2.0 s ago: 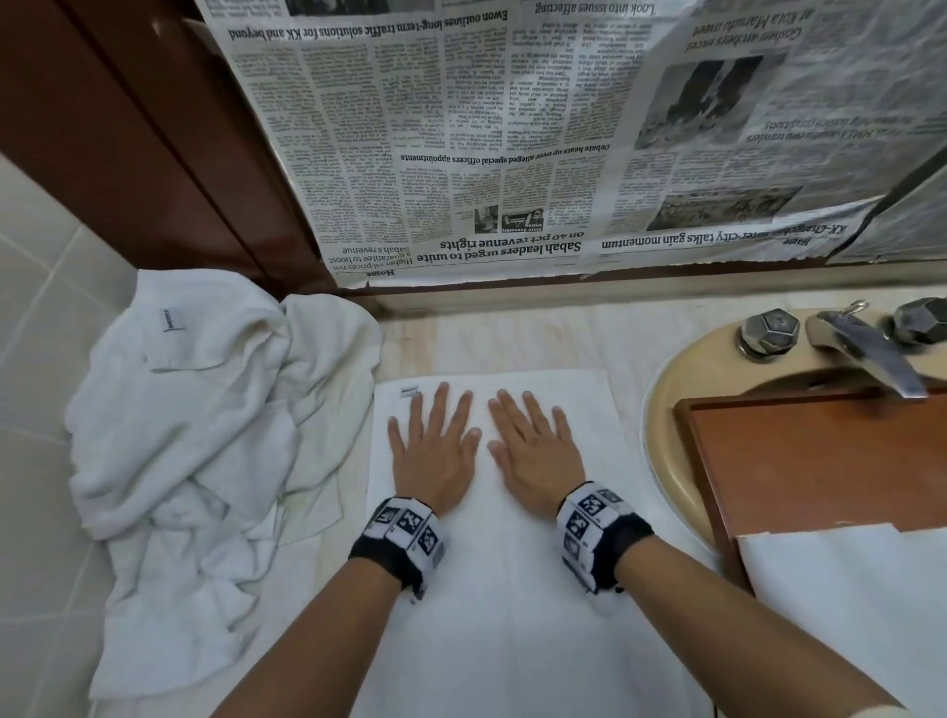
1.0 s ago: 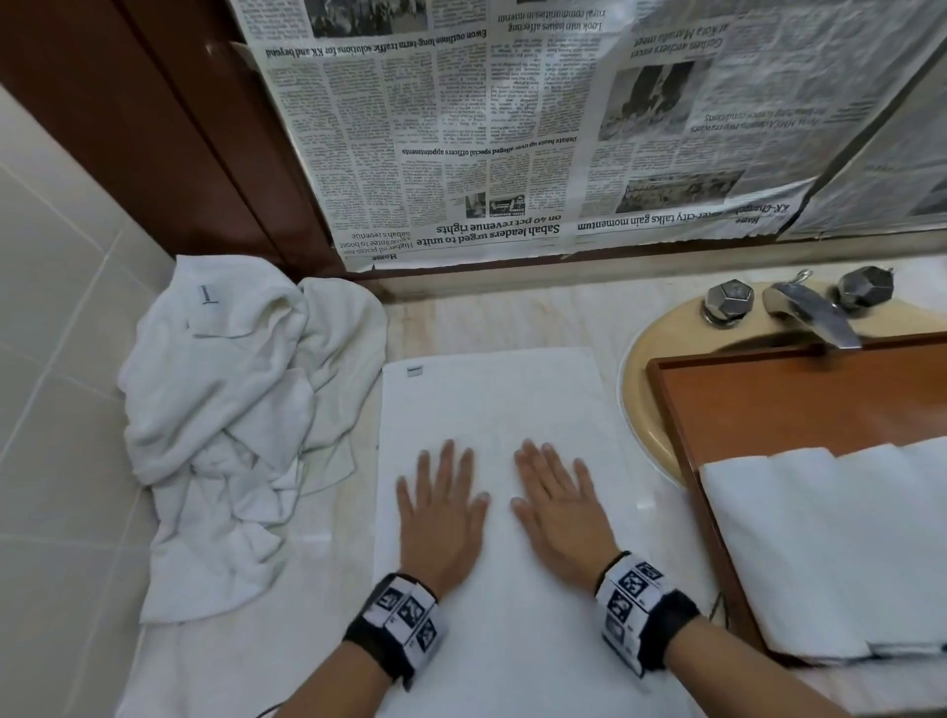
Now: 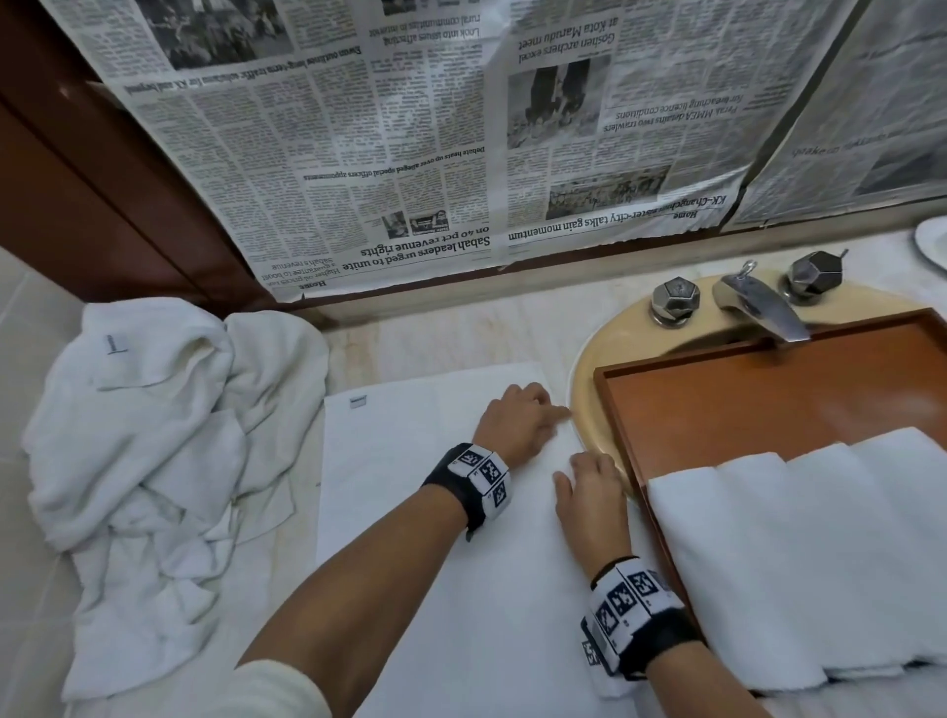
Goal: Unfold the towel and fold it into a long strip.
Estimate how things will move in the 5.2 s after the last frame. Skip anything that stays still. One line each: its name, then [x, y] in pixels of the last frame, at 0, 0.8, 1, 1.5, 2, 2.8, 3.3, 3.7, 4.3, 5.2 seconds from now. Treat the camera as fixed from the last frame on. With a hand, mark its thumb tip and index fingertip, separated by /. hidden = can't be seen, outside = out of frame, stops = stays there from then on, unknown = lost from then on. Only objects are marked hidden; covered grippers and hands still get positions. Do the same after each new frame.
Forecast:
white hand towel: [451, 555] [473, 550] [476, 545] [384, 574] [399, 564] [412, 550] [406, 559] [406, 559] [406, 559] [443, 531]
left hand: [550, 426]/[568, 414] [551, 410]/[558, 410] [554, 401]/[561, 402] [367, 421]/[370, 421] [332, 469]/[328, 437] [338, 429]/[342, 408] [348, 451]/[338, 421] [348, 440]/[348, 407] [369, 458]/[359, 419] [371, 441]/[387, 431]
right hand: [562, 475]/[573, 465] [580, 499]/[582, 510] [581, 497]/[586, 514] [380, 530]/[389, 547] [326, 571]/[333, 580] [424, 378]/[431, 378] [396, 447]/[399, 411] [407, 435]/[416, 396] [429, 472]/[445, 427] [403, 482]/[421, 469]

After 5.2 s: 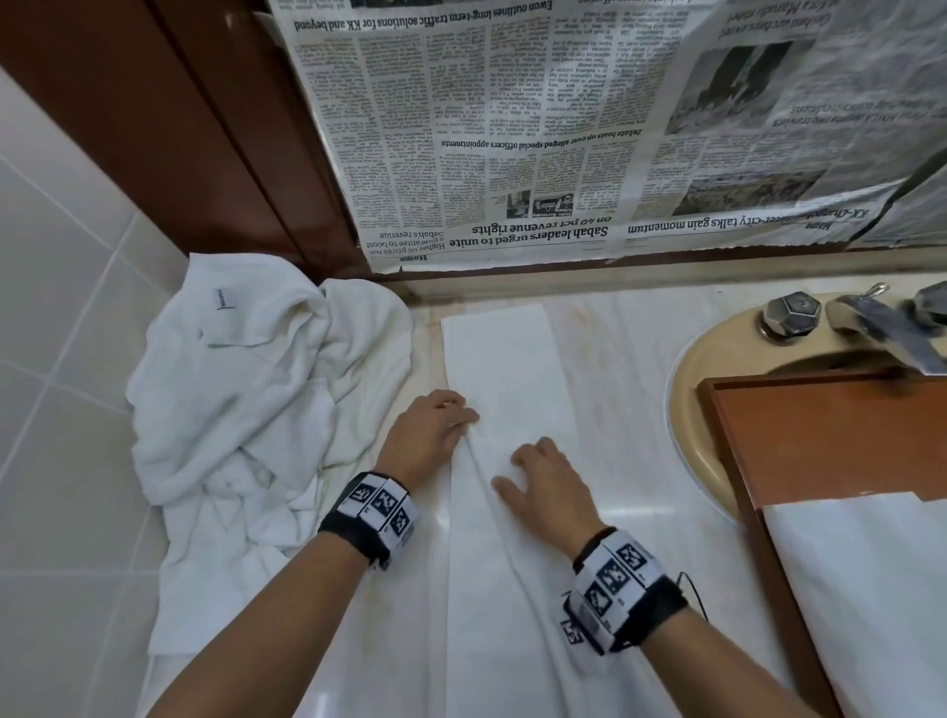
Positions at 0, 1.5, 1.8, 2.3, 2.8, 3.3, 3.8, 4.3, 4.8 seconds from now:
white hand towel: [518, 526] [525, 542] [525, 542] [525, 542] [525, 542] [523, 537] [519, 524] [519, 543] [528, 563]
left hand: [458, 427]/[475, 418] [455, 410]/[447, 376] [478, 471]/[471, 429] [487, 526]/[482, 474] [463, 473]/[467, 437] [480, 517]/[489, 497] [460, 520]/[472, 514] [447, 544]/[461, 515] [475, 527]/[475, 480]
right hand: [499, 475]/[513, 462] [549, 414]/[559, 380] [532, 481]/[538, 436] [546, 541]/[548, 492] [556, 477]/[558, 436] [549, 582]/[557, 563] [496, 626]/[506, 629] outside [493, 552]/[493, 494]

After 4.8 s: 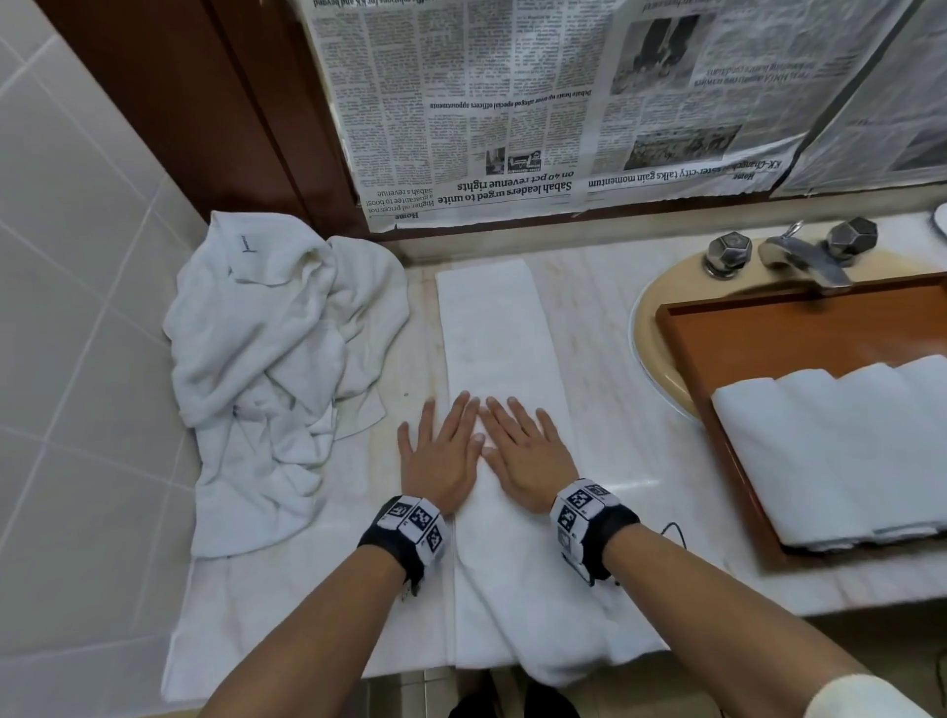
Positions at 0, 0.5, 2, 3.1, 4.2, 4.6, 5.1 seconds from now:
white hand towel: [518, 481] [518, 481] [518, 481] [537, 438] stops
left hand: [474, 434]/[471, 398] [481, 462]/[477, 423] [474, 431]/[464, 397] [512, 427]/[518, 406] [474, 510]/[477, 475] [496, 525]/[485, 480] [493, 525]/[481, 477]
right hand: [490, 445]/[487, 408] [526, 484]/[524, 441] [571, 406]/[569, 373] [591, 442]/[596, 425] [523, 525]/[521, 508] [577, 507]/[574, 461] [591, 502]/[593, 455]

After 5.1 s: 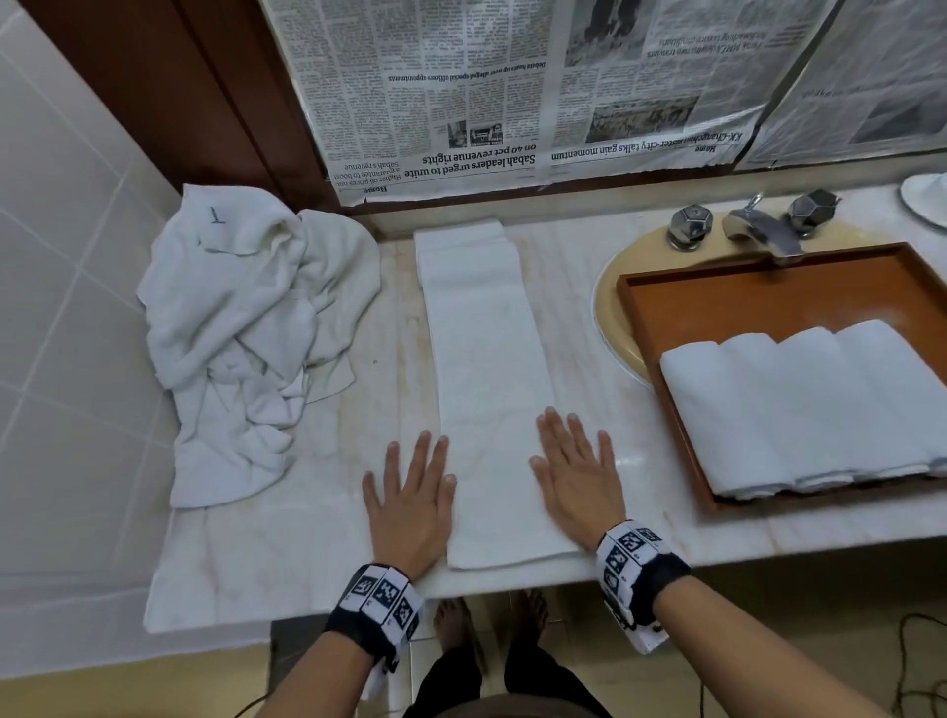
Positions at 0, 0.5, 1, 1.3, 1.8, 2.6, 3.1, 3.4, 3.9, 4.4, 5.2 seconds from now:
white hand towel: [493, 400] [493, 400] [494, 400] [493, 400] [493, 389] [493, 383] [491, 380] [494, 380] [491, 378] [495, 382] [496, 388]
left hand: [447, 478]/[439, 436] [465, 503]/[456, 460] [484, 567]/[489, 545] [477, 546]/[484, 529] [462, 512]/[466, 498] [462, 495]/[464, 485] [489, 516]/[477, 487] [476, 494]/[468, 474] [469, 483]/[461, 460] [484, 489]/[470, 466] [501, 517]/[486, 482]
right hand: [541, 459]/[547, 417] [554, 482]/[551, 441] [569, 567]/[556, 535] [558, 558]/[553, 532] [563, 502]/[554, 487] [560, 486]/[552, 470] [567, 508]/[556, 488] [561, 474]/[558, 464] [555, 497]/[551, 473] [561, 468]/[554, 449] [559, 477]/[568, 490]

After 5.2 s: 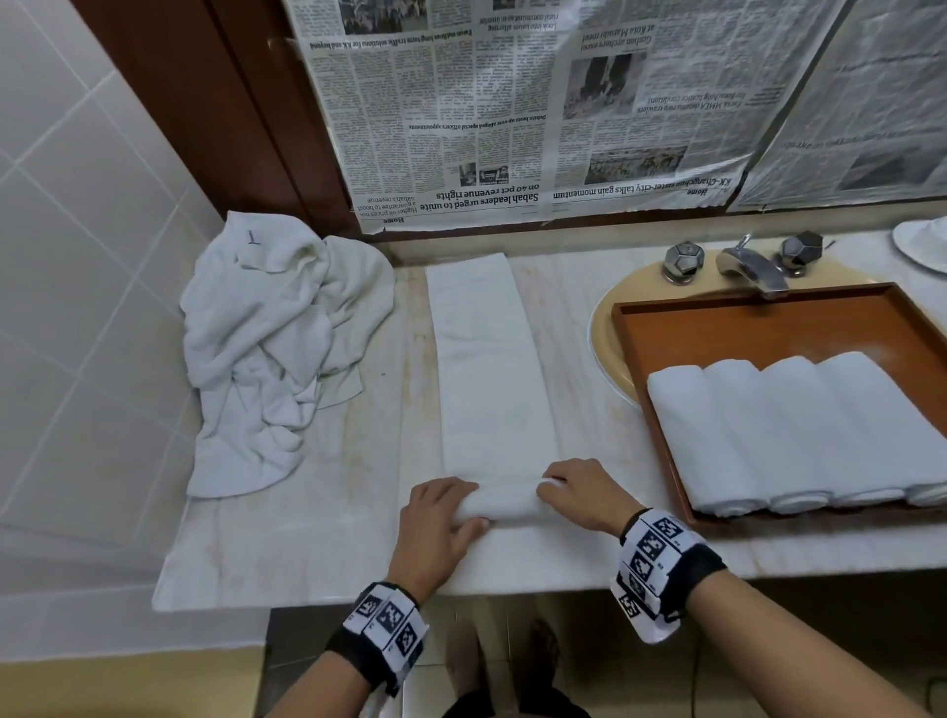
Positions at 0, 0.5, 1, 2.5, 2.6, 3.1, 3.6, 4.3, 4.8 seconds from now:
white hand towel: [493, 403] [489, 407] [489, 404] [487, 418] [486, 419] [486, 421] [489, 425] [492, 431] [487, 438]
left hand: [487, 520]/[477, 488] [480, 476]/[464, 474] [471, 480]/[466, 461] [489, 509]/[475, 460] [489, 505]/[473, 458] [492, 504]/[474, 455] [492, 494]/[468, 463] [487, 475]/[470, 447] [490, 476]/[470, 459]
right hand: [545, 486]/[553, 499] [527, 503]/[529, 476] [539, 474]/[537, 471] [505, 477]/[536, 494] [516, 473]/[527, 464] [512, 500]/[516, 478] [503, 499]/[511, 463] [507, 495]/[512, 466] [507, 503]/[521, 450]

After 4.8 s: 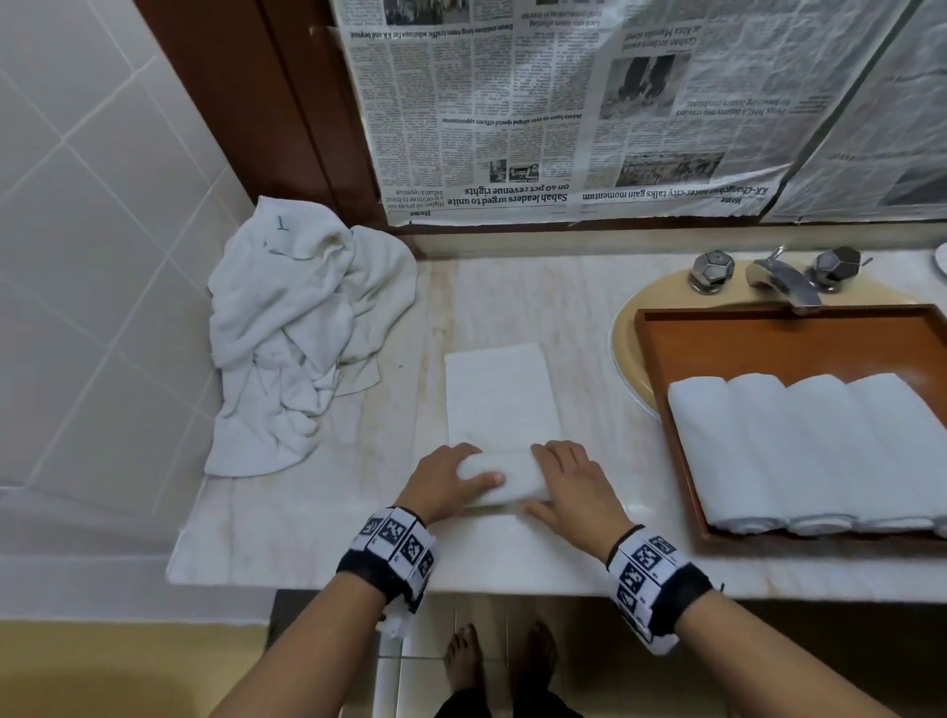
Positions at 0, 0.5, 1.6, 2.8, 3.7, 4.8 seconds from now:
white hand towel: [502, 437] [509, 456] [508, 450] [502, 455] [516, 479] outside
left hand: [503, 475]/[483, 457] [513, 494]/[498, 472] [515, 490]/[493, 441] [495, 436]/[477, 436] [507, 501]/[494, 461] outside/[944, 412]
right hand: [518, 503]/[535, 451] [534, 483]/[546, 466] [521, 492]/[525, 460] [533, 493]/[532, 424] [545, 499]/[549, 454] outside

